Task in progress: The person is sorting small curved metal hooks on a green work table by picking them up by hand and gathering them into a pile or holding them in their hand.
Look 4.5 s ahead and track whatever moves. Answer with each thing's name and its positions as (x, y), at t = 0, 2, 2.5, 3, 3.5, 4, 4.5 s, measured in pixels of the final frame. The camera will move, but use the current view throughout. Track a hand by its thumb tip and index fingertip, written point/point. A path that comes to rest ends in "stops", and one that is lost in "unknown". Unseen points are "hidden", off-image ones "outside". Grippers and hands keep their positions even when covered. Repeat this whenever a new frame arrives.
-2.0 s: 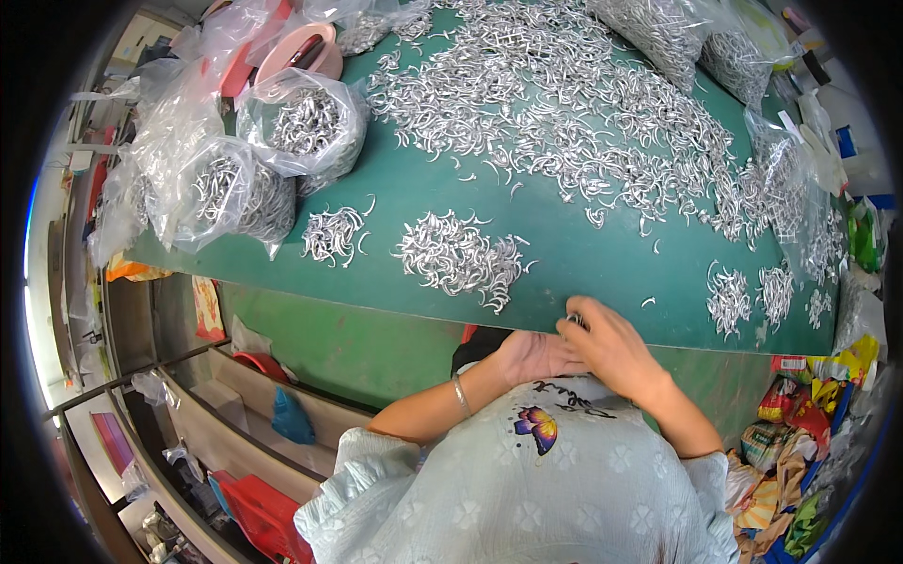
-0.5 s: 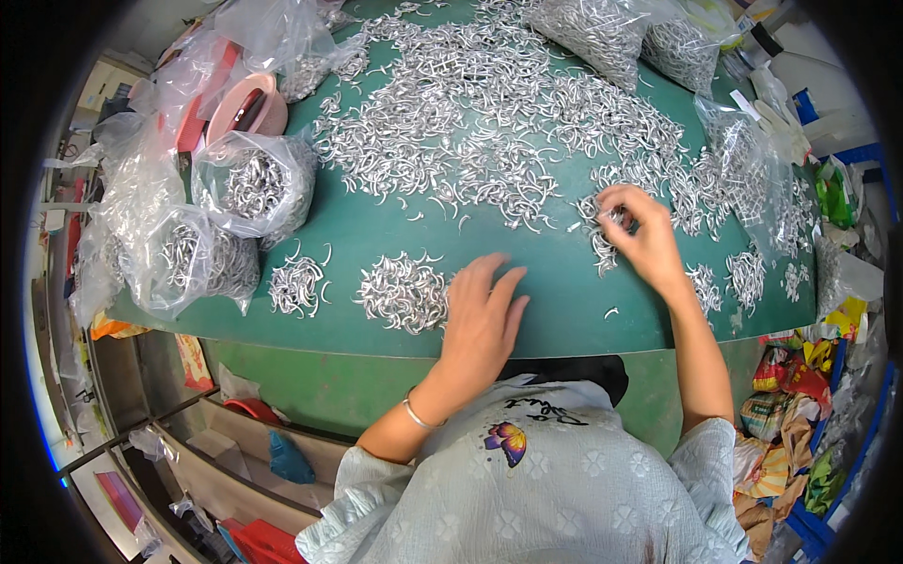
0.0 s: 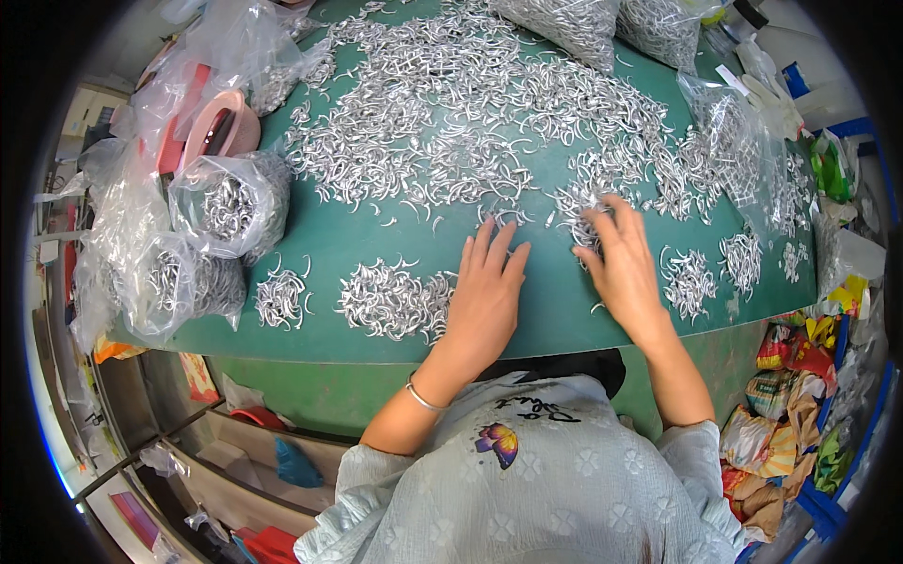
left hand: (514, 278)/(524, 244) (536, 320)/(546, 303) (529, 318)/(536, 301) (546, 323)/(550, 294) (539, 324)/(543, 306) (525, 326)/(531, 307) (519, 328)/(525, 307)
right hand: (581, 248)/(590, 212) (585, 263)/(586, 250) (569, 282)/(570, 278) (564, 320)/(568, 309) (608, 253)/(615, 246) (607, 243)/(615, 234) (581, 285)/(587, 272)

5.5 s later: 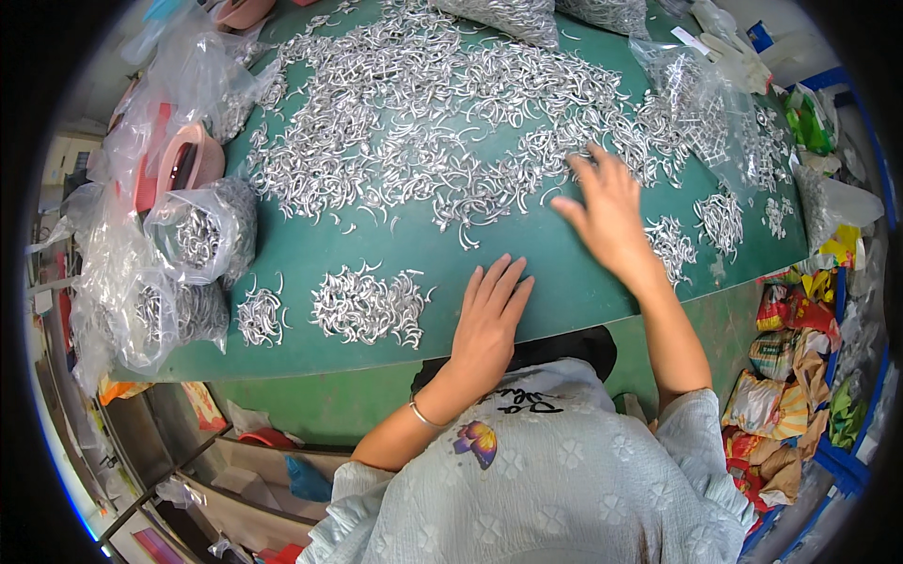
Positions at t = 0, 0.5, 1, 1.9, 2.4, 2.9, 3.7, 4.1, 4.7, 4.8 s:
small cluster of silver hooks: (495, 294) (503, 292) (489, 300) (489, 300) (503, 290) (515, 282) (522, 286) (517, 292) (506, 297) (505, 295)
left hand: (507, 307)/(524, 282) (494, 321)/(507, 301) (543, 347)/(553, 313) (638, 457)/(647, 393) (493, 348)/(516, 303) (509, 315)/(526, 279) (521, 307)/(536, 272) (517, 312)/(531, 289) (508, 313)/(521, 291) (506, 316)/(520, 290)
right hand: (558, 204)/(570, 162) (564, 160)/(561, 146) (537, 203)/(536, 195) (557, 196)/(554, 192) (575, 230)/(574, 222) (582, 219)/(586, 210) (564, 231)/(574, 221) (572, 219)/(577, 205) (591, 240)/(596, 228) (612, 238)/(616, 228)

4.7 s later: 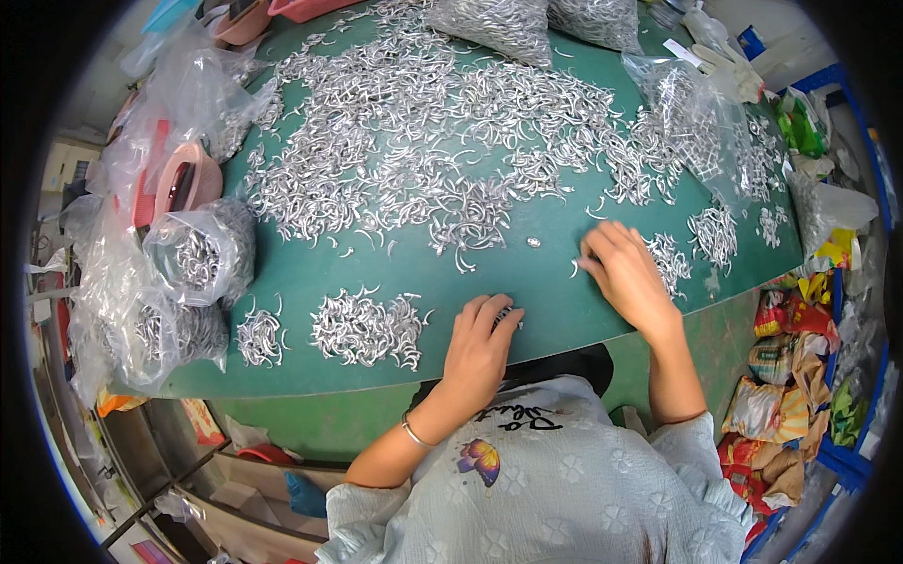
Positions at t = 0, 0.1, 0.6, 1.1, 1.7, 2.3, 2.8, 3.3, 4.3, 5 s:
left hand: (506, 332)/(519, 311) (504, 336)/(518, 311) (506, 334)/(518, 310) (499, 332)/(509, 315) (499, 332)/(507, 315) (499, 333)/(507, 316) (496, 332)/(504, 317) (521, 346)/(526, 308) (500, 347)/(518, 320) (504, 345)/(507, 315)
right hand: (589, 259)/(593, 247) (609, 257)/(613, 247) (541, 273)/(548, 269) (584, 212)/(590, 207) (585, 263)/(591, 256) (578, 290)/(582, 275) (598, 264)/(608, 258) (539, 275)/(540, 263) (554, 212)/(557, 202) (519, 242)/(525, 236)

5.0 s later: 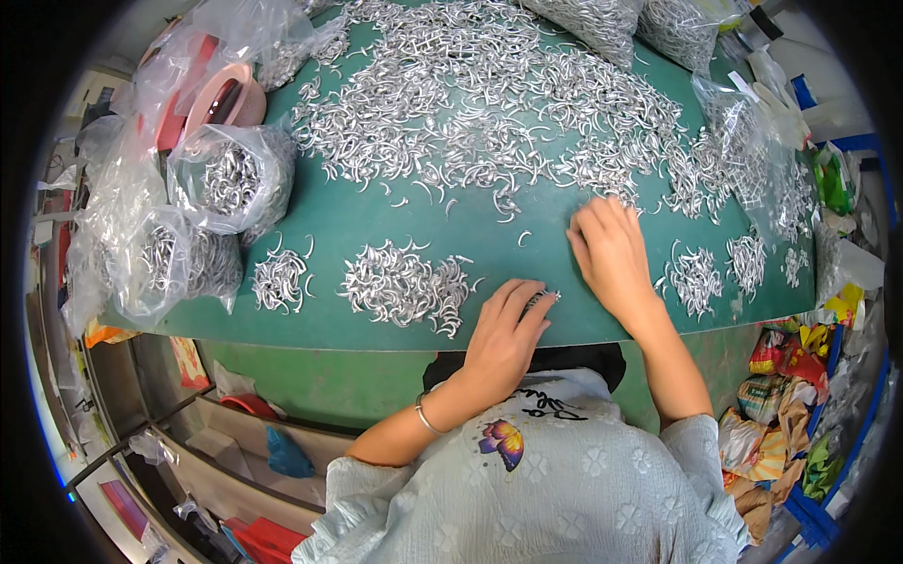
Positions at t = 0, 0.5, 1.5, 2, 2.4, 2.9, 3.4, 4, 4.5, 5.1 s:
left hand: (541, 327)/(552, 297) (537, 325)/(544, 293) (539, 322)/(549, 302) (539, 335)/(565, 306) (554, 329)/(563, 310) (546, 326)/(556, 309) (547, 322)/(559, 299) (544, 319)/(556, 297) (546, 318)/(556, 295) (548, 266)/(551, 247)
right hand: (574, 228)/(581, 223) (573, 263)/(579, 253) (570, 254)/(573, 246) (547, 229)/(549, 221) (544, 243)/(544, 224) (558, 249)/(562, 237) (558, 214)/(557, 201) (588, 252)/(590, 238) (593, 246)/(597, 238) (589, 256)/(588, 243)

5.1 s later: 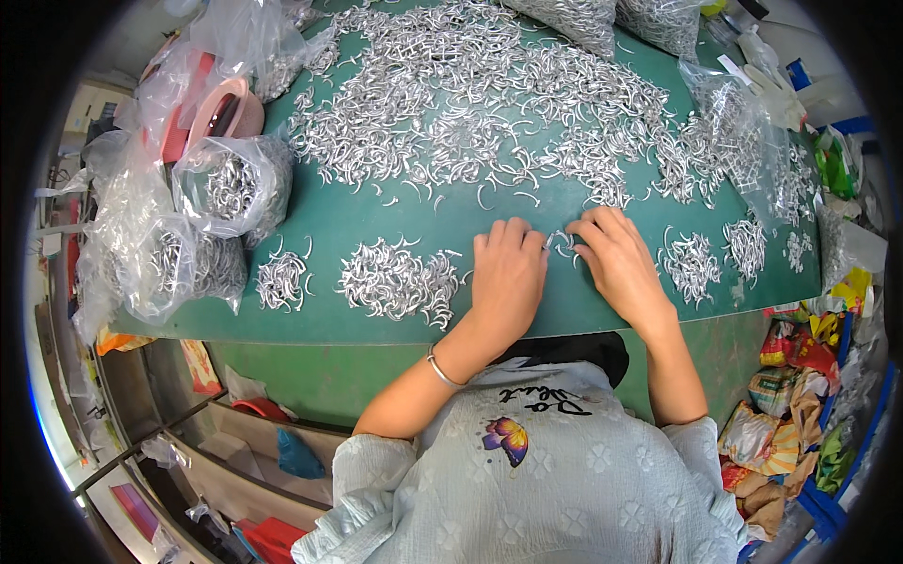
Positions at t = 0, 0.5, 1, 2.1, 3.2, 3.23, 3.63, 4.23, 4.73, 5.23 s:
left hand: (541, 257)/(542, 238) (517, 249)/(516, 235) (519, 252)/(519, 239) (530, 252)/(540, 233) (437, 273)/(436, 258) (439, 274)/(438, 257) (468, 285)/(465, 265) (473, 284)/(471, 260) (499, 258)/(501, 240) (499, 260)/(498, 230)
right hand: (581, 246)/(579, 233) (573, 252)/(575, 236) (587, 246)/(588, 233) (567, 272)/(569, 256) (600, 253)/(609, 250) (589, 259)/(597, 255) (576, 263)/(583, 252) (503, 239)/(507, 229) (522, 220)/(530, 216) (501, 208)/(505, 201)

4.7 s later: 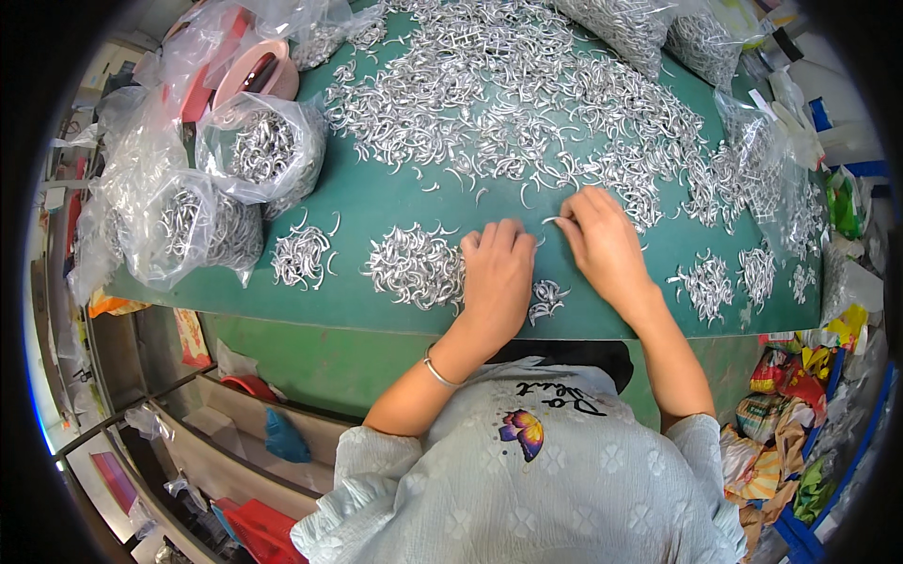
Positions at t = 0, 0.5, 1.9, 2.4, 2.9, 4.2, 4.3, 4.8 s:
left hand: (529, 257)/(534, 239) (529, 259)/(534, 229) (581, 267)/(584, 248) (527, 259)/(542, 228) (535, 255)/(541, 241) unknown
right hand: (557, 222)/(565, 219) (537, 208)/(543, 202) (606, 271)/(615, 261) (756, 269)/(761, 267) (593, 198)/(594, 180) (669, 162)/(675, 143) (642, 198)/(655, 165) (676, 182)/(675, 169)

